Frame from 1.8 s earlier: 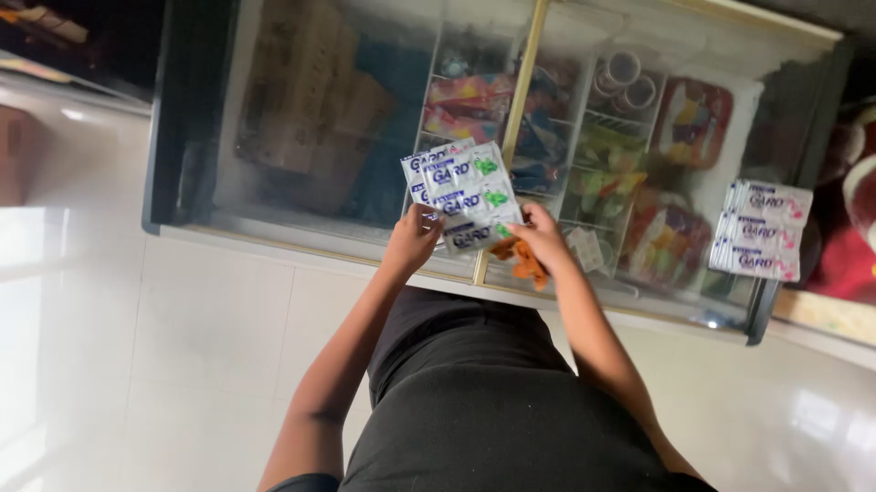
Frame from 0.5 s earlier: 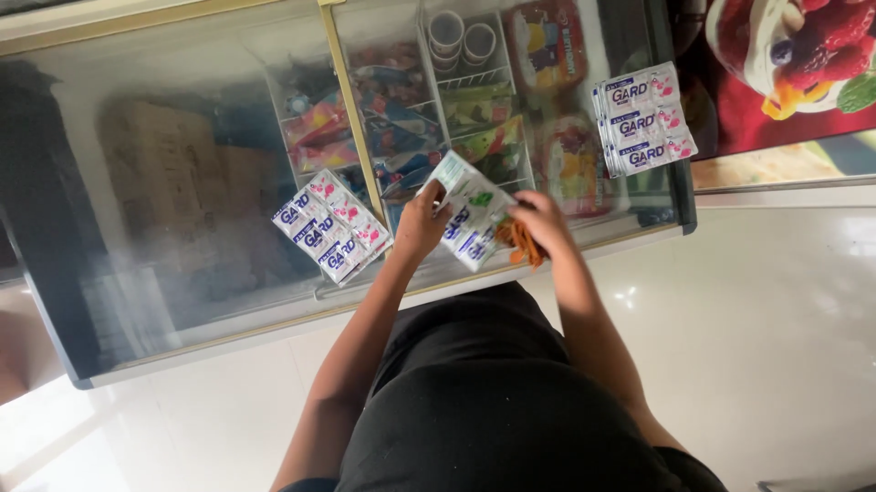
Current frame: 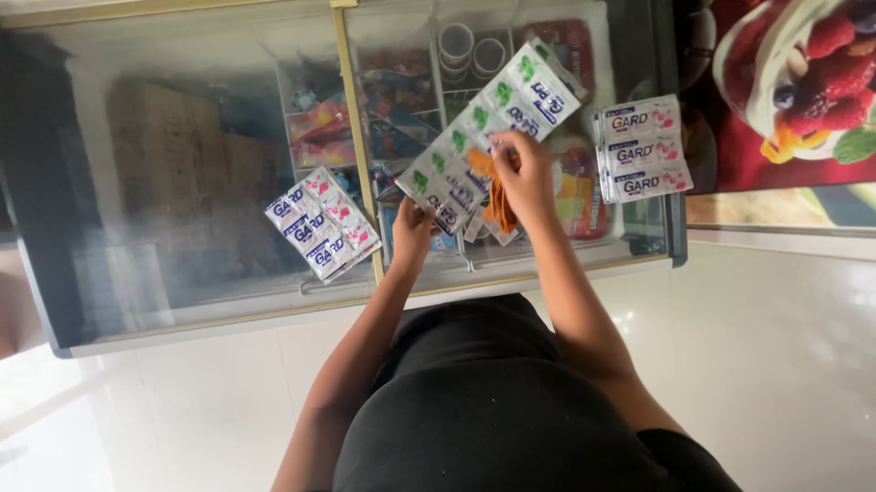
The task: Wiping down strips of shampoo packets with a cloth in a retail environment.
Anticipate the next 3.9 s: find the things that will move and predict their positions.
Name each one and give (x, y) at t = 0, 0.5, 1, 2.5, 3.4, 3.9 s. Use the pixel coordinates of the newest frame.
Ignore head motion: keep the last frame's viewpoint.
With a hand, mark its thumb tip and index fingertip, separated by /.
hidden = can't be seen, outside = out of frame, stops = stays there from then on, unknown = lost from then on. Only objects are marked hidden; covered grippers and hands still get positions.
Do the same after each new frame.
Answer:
strip of green-and-white Gard shampoo sachets: (490, 134) (472, 159) (474, 164) (469, 137) (497, 134) (480, 164)
orange cloth: (493, 191) (494, 235) (518, 187) (496, 197) (431, 175) (384, 212)
left hand: (432, 210)/(420, 190) (404, 240)/(395, 229) (410, 250)/(404, 244) (396, 211)/(378, 214) (399, 255)/(381, 236) (409, 276)/(406, 251)
right hand: (493, 150)/(494, 140) (499, 195)/(503, 188) (542, 145)/(532, 144) (480, 169)/(467, 144) (438, 200)/(430, 180) (397, 239)/(382, 214)

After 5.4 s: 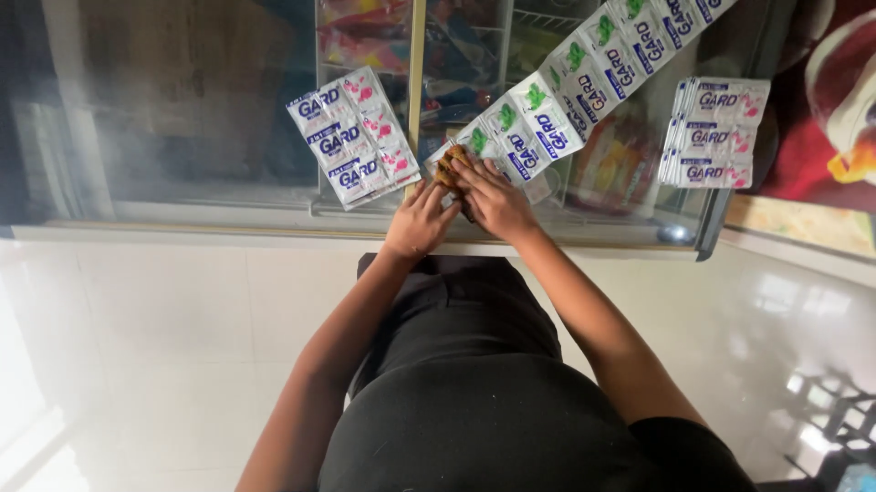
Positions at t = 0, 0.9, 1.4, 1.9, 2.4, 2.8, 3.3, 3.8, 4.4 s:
strip of green-and-white Gard shampoo sachets: (589, 79) (627, 62) (622, 51) (638, 48) (637, 57) (619, 53) (612, 65) (588, 92) (589, 87)
orange cloth: (452, 171) (478, 191) (478, 195) (550, 142) (507, 178) (471, 136) (540, 135) (486, 127) (501, 132)
left hand: (448, 216)/(458, 202) (455, 206)/(462, 199) (449, 203)/(457, 188) (488, 153)/(458, 136) (470, 162)/(461, 161) (460, 166)/(457, 160) (461, 156)/(447, 145) (515, 190)/(474, 153) (511, 188)/(471, 153)
right hand: (467, 194)/(456, 170) (495, 210)/(479, 188) (505, 202)/(484, 184) (556, 145)/(550, 124) (528, 188)/(510, 172) (493, 159)/(472, 134) (555, 149)/(535, 135) (503, 149)/(488, 120) (528, 140)/(513, 114)

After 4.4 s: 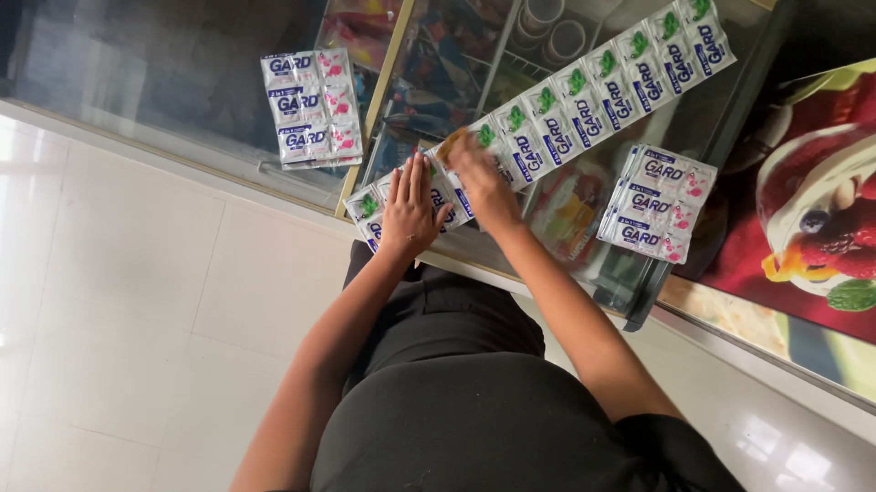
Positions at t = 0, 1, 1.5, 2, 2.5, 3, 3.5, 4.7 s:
strip of green-and-white Gard shampoo sachets: (539, 133) (543, 137) (527, 142) (499, 156) (502, 161) (503, 165) (500, 165) (493, 176)
orange cloth: (454, 150) (515, 173) (486, 197) (516, 170) (462, 202) (491, 145) (513, 136) (523, 133)
left hand: (452, 205)/(421, 160) (454, 203)/(424, 157) (441, 207)/(430, 160) (460, 210)/(442, 167) (462, 212)/(440, 163) (465, 212)/(442, 164) (464, 217)/(442, 169) (453, 226)/(435, 176)
right hand: (478, 165)/(469, 137) (519, 198)/(509, 174) (504, 212)/(493, 199) (518, 193)/(507, 178) (482, 201)/(474, 186) (501, 160)/(489, 138) (494, 151)/(525, 119) (501, 156)/(535, 118)

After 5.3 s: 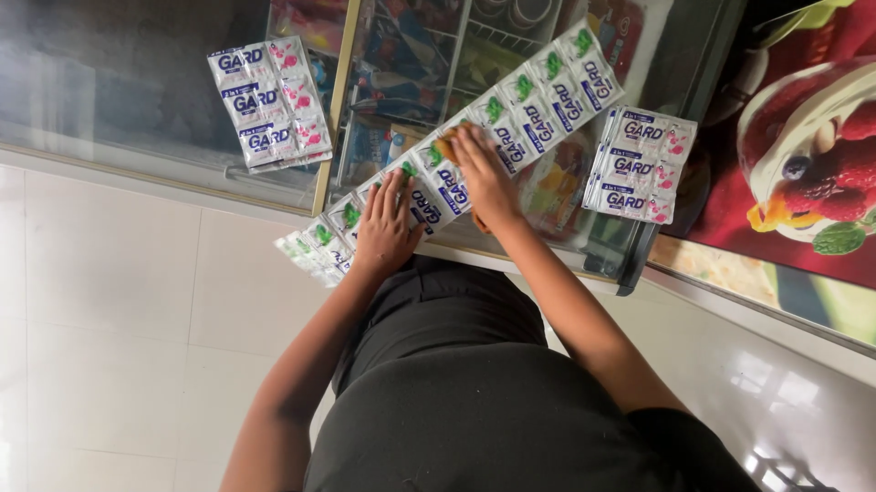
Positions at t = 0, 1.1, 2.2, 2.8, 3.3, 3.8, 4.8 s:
strip of green-and-white Gard shampoo sachets: (435, 184) (387, 225) (382, 230) (386, 228) (382, 234) stops
orange cloth: (454, 153) (449, 155) (427, 192) (458, 151) (514, 141) (457, 209) (494, 138)
left hand: (427, 225)/(408, 176) (444, 219)/(397, 164) (440, 226)/(404, 168) (445, 229)/(407, 171) (442, 223)/(410, 175) (449, 211)/(440, 160) (452, 220)/(440, 161)
right hand: (463, 161)/(456, 137) (463, 159)/(457, 140) (436, 188)/(431, 167) (456, 162)/(447, 159) (515, 139)/(510, 126) (471, 205)/(467, 191) (489, 146)/(488, 130)

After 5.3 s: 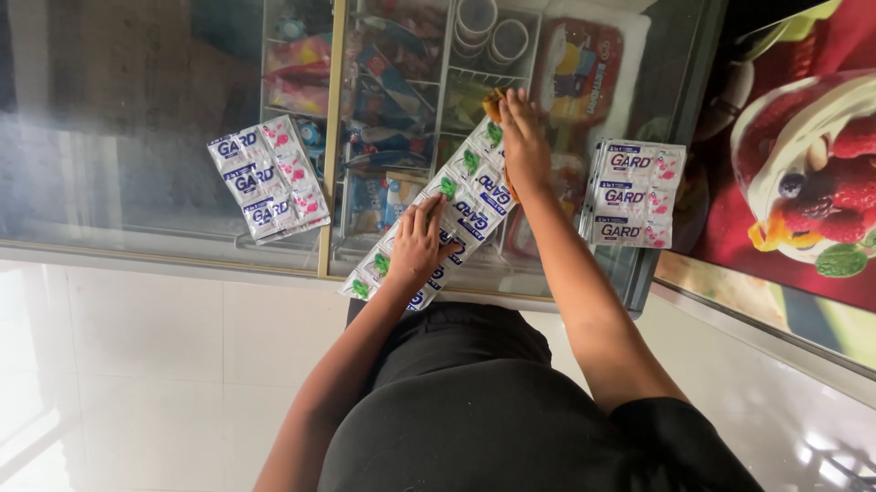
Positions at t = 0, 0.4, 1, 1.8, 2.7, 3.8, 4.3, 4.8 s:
strip of green-and-white Gard shampoo sachets: (394, 271) (392, 270) (431, 242) (422, 173) (478, 137) (463, 146) (444, 153) (434, 163)
orange cloth: (498, 112) (485, 135) (488, 266) (530, 167) (474, 196) (358, 201) (364, 225) (410, 241)
left hand: (461, 248)/(439, 196) (459, 247)/(440, 195) (421, 231)/(421, 205) (413, 215)/(413, 210) (401, 253)/(397, 238) (362, 265)/(363, 234) (350, 270)/(360, 248) (344, 272)/(356, 247)
right hand: (500, 130)/(496, 106) (495, 154)/(486, 133) (453, 215)/(433, 186) (534, 123)/(556, 85) (488, 180)/(494, 165) (365, 226)/(355, 203) (372, 250)/(368, 230) (407, 264)/(403, 241)

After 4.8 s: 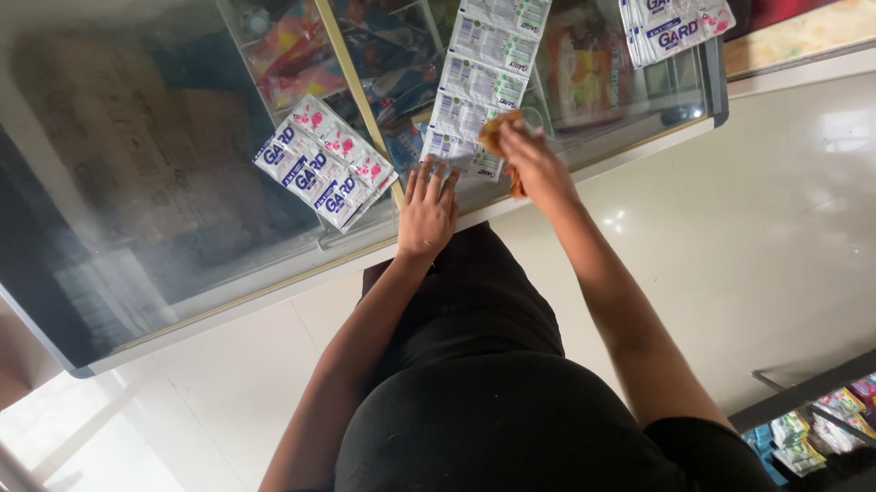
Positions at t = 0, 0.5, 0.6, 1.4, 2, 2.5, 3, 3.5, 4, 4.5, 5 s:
strip of green-and-white Gard shampoo sachets: (498, 30) outside outside outside outside outside outside outside outside outside outside
orange cloth: (501, 137) (446, 126) (446, 136) (462, 119) (512, 84) (528, 83) (548, 76) (530, 38) outside outside (522, 29)
left hand: (454, 199)/(454, 168) (458, 198)/(453, 171) (459, 194)/(455, 168) (477, 172)/(475, 151) (485, 167)/(480, 149) (484, 166)/(479, 148) (478, 166)/(474, 153) (526, 97)/(488, 63) (528, 100)/(492, 66) (525, 101)/(490, 66) (513, 108)/(466, 82)
right hand: (509, 162)/(495, 141) (465, 151)/(448, 130) (469, 153)/(447, 136) (483, 129)/(464, 126) (521, 81)/(510, 81) (539, 82)/(527, 82) (565, 77)/(551, 77) (551, 39)/(526, 27) (556, 14)/(539, 2) (547, 10)/(530, 3) (543, 38)/(526, 26)

